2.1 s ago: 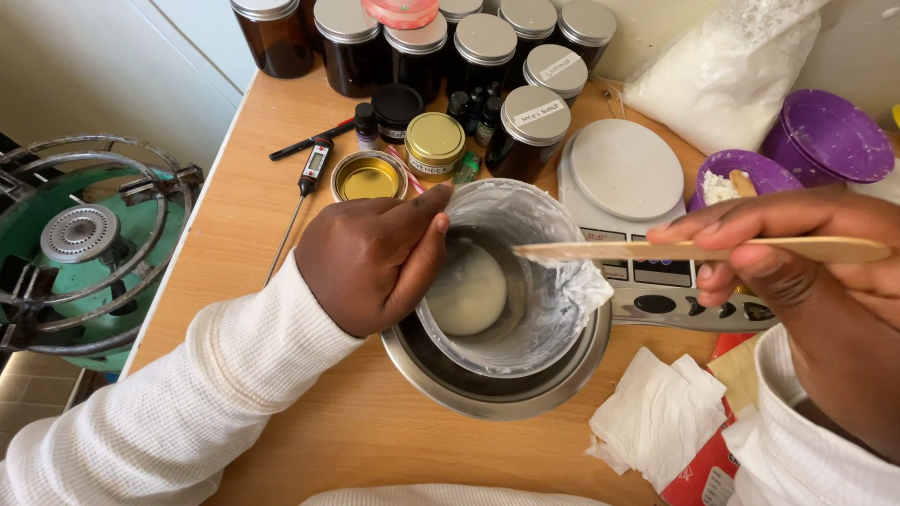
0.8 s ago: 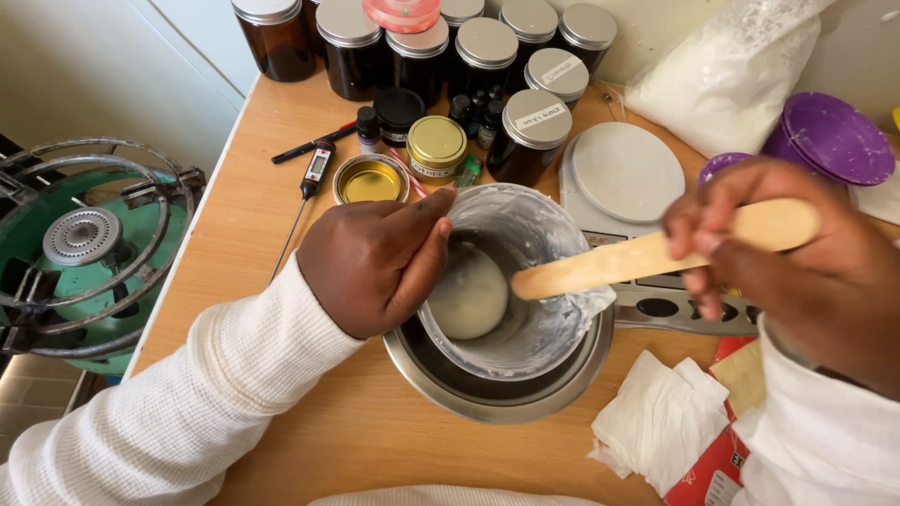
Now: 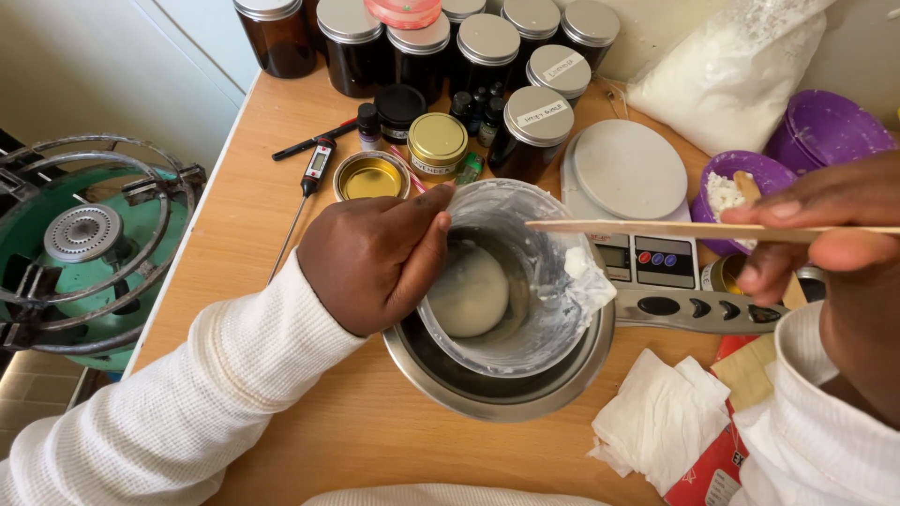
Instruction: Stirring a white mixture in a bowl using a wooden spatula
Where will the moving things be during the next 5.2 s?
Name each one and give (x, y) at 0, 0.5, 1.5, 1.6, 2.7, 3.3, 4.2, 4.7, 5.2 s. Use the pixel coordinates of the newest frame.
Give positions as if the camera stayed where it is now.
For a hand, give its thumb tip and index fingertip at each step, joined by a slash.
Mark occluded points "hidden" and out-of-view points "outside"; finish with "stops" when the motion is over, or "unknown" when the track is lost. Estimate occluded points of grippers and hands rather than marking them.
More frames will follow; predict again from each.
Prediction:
flat wooden spatula: (724, 232) (709, 252) (757, 224) (755, 223) (719, 214) (657, 238) (636, 222) (656, 250) (602, 250)
left hand: (440, 227)/(454, 189) (441, 224)/(454, 190) (440, 224)/(453, 188) (440, 226)/(454, 195) (439, 227)/(452, 194) (445, 230)/(457, 195) (458, 234)/(454, 192) (452, 237)/(447, 194) (449, 232)/(450, 197)
right hand: (839, 241)/(771, 205) (800, 226)/(731, 235) (898, 94)/(865, 112) unknown

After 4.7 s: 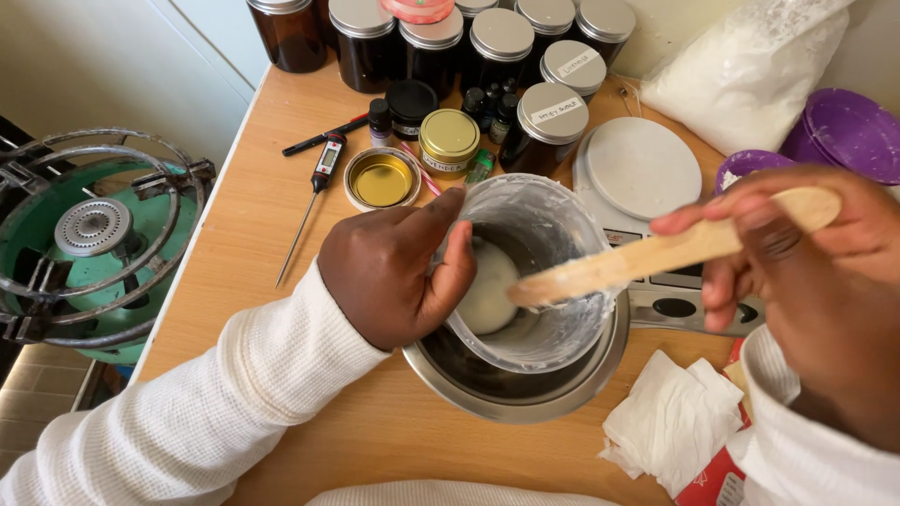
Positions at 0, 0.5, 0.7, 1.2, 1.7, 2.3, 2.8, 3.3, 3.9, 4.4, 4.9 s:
flat wooden spatula: (675, 249) (618, 248) (635, 239) (714, 215) (722, 205) (705, 199) (620, 221) (719, 188) (729, 212) (745, 219) (746, 219)
left hand: (465, 234)/(460, 190) (462, 229)/(463, 193) (462, 228)/(462, 188) (460, 227)/(461, 185) (458, 227)/(461, 187) (459, 226)/(462, 187) (460, 230)/(465, 192) (457, 228)/(462, 188) (456, 224)/(462, 188) (452, 221)/(460, 189) (445, 215)/(464, 192)
right hand: (744, 208)/(709, 226) (685, 237)/(674, 219) (697, 221)/(696, 213) (843, 110)/(837, 116) outside/(875, 118) (861, 170)/(780, 188) (687, 187)/(670, 174) (870, 95)/(866, 85) outside/(834, 187) outside/(867, 199) outside/(890, 166)

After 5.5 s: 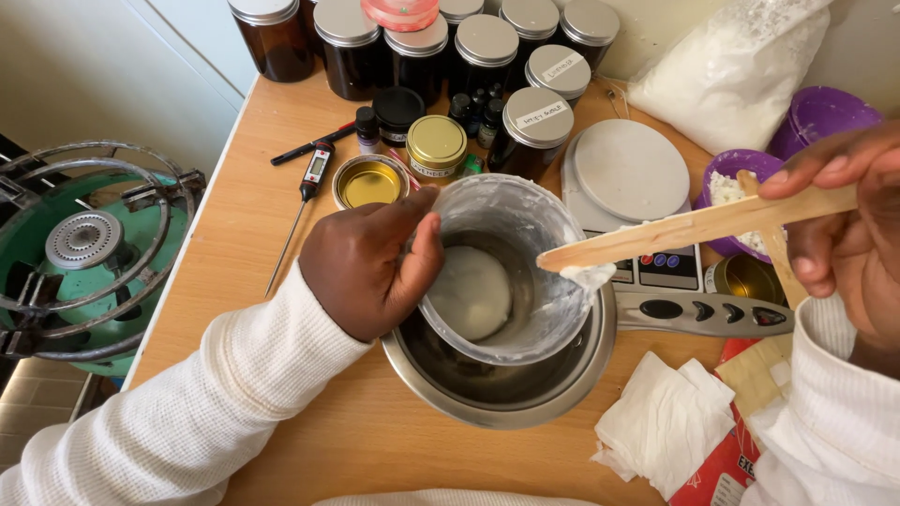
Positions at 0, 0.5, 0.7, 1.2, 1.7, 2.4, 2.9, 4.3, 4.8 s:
flat wooden spatula: (717, 222) (679, 267) (675, 305) (573, 253) (695, 210) (725, 227) (673, 243) (663, 219) (738, 202)
left hand: (432, 226)/(437, 194) (447, 238)/(442, 196) (449, 241)/(445, 196) (448, 242)/(448, 197) (446, 240)/(446, 197) (448, 239)/(445, 193) (442, 236)/(444, 196) (441, 237)/(442, 196) (434, 232)/(439, 197)
right hand: (886, 160)/(830, 177) (743, 228)/(712, 250) (753, 258)/(713, 284) (607, 264)/(614, 245) (793, 191)/(749, 199) (868, 165)/(813, 185) (766, 182)/(751, 185) (747, 167)/(733, 159) (886, 141)/(825, 122)

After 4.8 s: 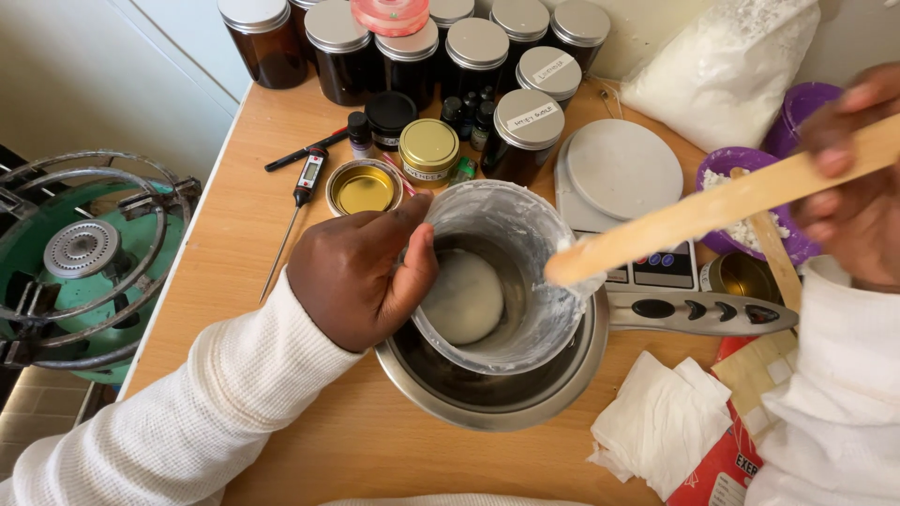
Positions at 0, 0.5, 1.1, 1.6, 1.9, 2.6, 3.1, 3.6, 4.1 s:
flat wooden spatula: (731, 201) (628, 216) (734, 175) (597, 233) (686, 206) (625, 232) (623, 215) (705, 186) (589, 229)
right hand: (875, 137)/(815, 119) (714, 129)/(674, 157) (887, 91)/(839, 114) (672, 188)/(645, 193) (773, 146)/(772, 153) (736, 149)/(681, 163) (710, 138)/(676, 156) (869, 88)/(809, 132) (669, 201)/(647, 196)

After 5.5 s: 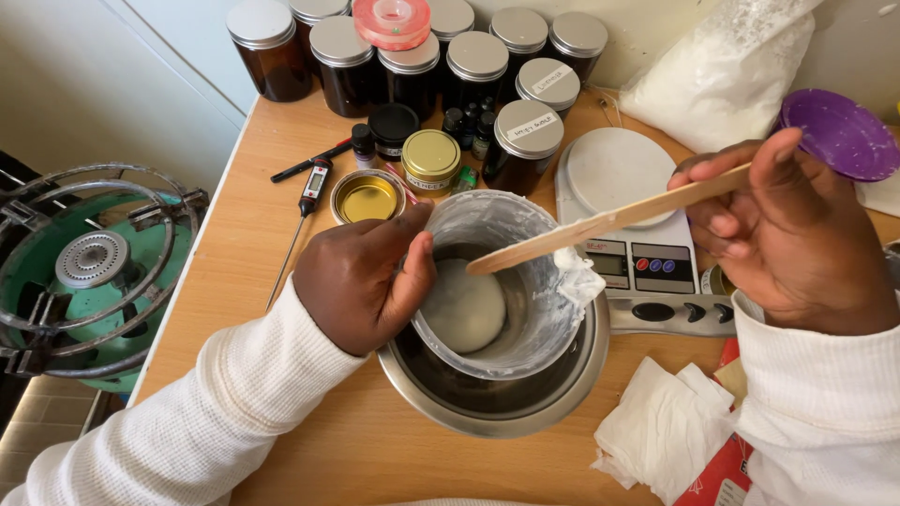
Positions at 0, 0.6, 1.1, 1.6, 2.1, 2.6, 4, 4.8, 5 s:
flat wooden spatula: (626, 215) (583, 252) (554, 280) (557, 267) (623, 245) (542, 266) (599, 252) (541, 251) (580, 240)
left hand: (425, 244)/(429, 209) (427, 241)/(436, 209) (425, 238)/(445, 218) (423, 244)/(434, 212) stops
right hand: (777, 138)/(706, 179) (649, 252)/(632, 221) (608, 266)/(599, 270) (615, 257)/(596, 253) (670, 238)/(656, 245) (607, 255)/(597, 259) (688, 254)/(674, 303) (646, 249)/(620, 251) (680, 233)/(650, 235)

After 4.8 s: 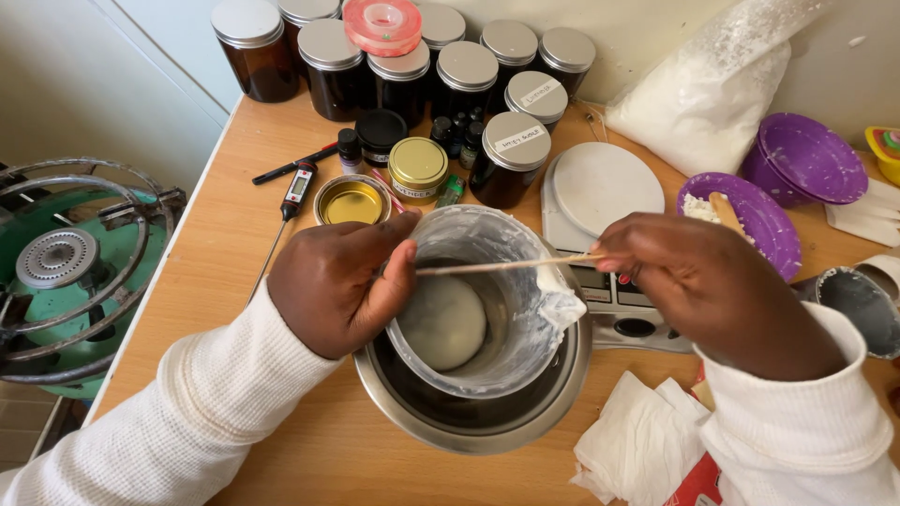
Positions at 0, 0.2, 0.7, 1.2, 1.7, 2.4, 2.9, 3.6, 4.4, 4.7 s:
flat wooden spatula: (527, 263) (566, 253) (663, 224) (683, 208) (675, 211) (704, 240) (700, 248) (688, 256) (658, 258) (655, 260)
left hand: (408, 251)/(420, 219) (408, 249)/(420, 220) (408, 248)/(421, 220) (426, 260)/(419, 215) (420, 256)/(418, 214) (411, 247)/(418, 217) (414, 247)/(419, 219) (418, 256)/(421, 217) (400, 243)/(408, 214) (398, 245)/(404, 214)
right hand: (631, 264)/(605, 265) (663, 249)/(634, 251) (725, 243)/(720, 211) (821, 173)/(780, 170) (810, 186)/(782, 172) (820, 215)/(791, 208) (790, 240)/(764, 231) (730, 248)/(715, 241) (807, 236)/(772, 218) (789, 245)/(758, 233)

